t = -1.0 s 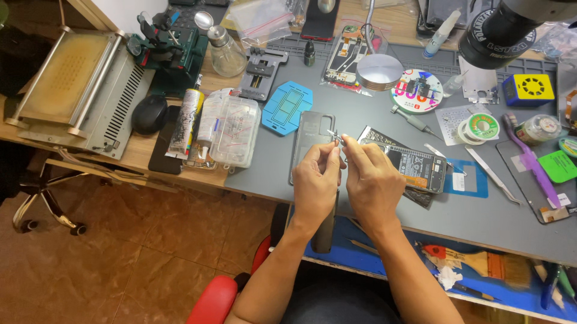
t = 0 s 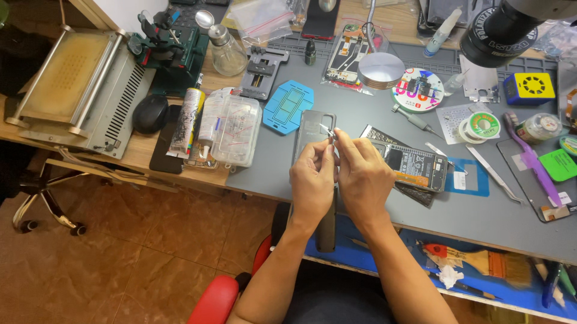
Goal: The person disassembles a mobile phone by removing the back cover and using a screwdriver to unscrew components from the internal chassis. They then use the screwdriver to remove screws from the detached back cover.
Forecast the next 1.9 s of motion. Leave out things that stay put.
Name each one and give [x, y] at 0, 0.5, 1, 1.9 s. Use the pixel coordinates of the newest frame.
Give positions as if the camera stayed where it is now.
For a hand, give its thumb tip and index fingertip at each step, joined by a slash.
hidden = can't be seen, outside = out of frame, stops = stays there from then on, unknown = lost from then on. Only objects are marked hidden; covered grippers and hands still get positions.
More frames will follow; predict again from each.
dark gray electric screwdriver: [326, 225] [328, 219] [348, 216] [411, 244]
slim metal blade tool: [332, 135] [448, 172] [520, 214] [520, 214]
left hand: [327, 146]/[333, 142] [329, 146]/[338, 150] [332, 147]/[339, 145] [350, 154]/[355, 158]
right hand: [341, 143]/[336, 131] [431, 156]/[433, 150] [404, 198]/[408, 178] [411, 216]/[367, 214]

